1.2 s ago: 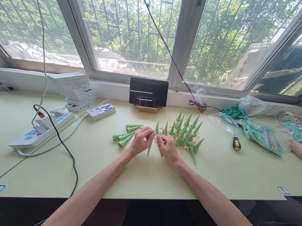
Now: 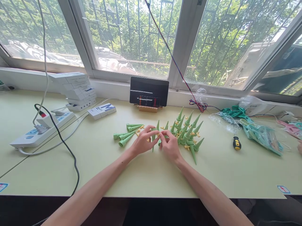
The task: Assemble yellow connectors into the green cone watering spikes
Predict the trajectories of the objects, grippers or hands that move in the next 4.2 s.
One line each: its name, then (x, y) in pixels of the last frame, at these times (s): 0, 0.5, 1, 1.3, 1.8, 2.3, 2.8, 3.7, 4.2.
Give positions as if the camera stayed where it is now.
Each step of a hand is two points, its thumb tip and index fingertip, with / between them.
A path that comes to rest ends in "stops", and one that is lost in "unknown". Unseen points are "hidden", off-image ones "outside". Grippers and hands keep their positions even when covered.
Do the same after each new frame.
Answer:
right hand: (160, 134)/(160, 136) (161, 133)/(160, 139) (162, 132)/(165, 144) (162, 132)/(163, 144) (159, 134)/(159, 136) (160, 134)/(160, 138) (161, 133)/(161, 139) (163, 132)/(166, 142) (163, 132)/(165, 142)

